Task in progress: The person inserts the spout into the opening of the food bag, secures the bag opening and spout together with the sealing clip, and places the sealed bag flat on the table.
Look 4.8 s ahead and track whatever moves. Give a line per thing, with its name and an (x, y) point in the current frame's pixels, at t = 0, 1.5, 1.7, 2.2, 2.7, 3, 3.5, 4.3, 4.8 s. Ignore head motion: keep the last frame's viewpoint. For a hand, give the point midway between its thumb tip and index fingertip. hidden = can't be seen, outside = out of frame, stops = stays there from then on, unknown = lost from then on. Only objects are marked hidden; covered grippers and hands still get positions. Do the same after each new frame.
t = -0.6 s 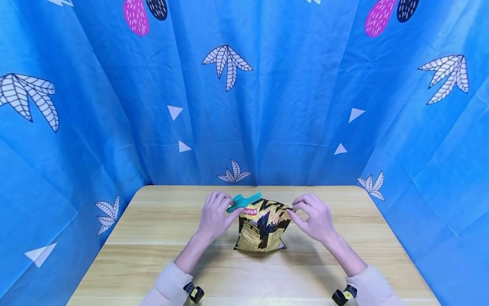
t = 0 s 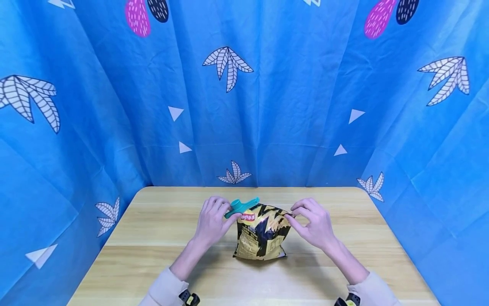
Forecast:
gold and black snack bag with teal spout clip: (261, 231) (260, 227) (260, 227) (260, 225) stops
left hand: (232, 214) (235, 208) (236, 207) (237, 205) (238, 203) (238, 202) (239, 200) stops
right hand: (286, 216) (284, 210) (285, 210) (284, 208) (284, 207) (284, 206) (284, 204) stops

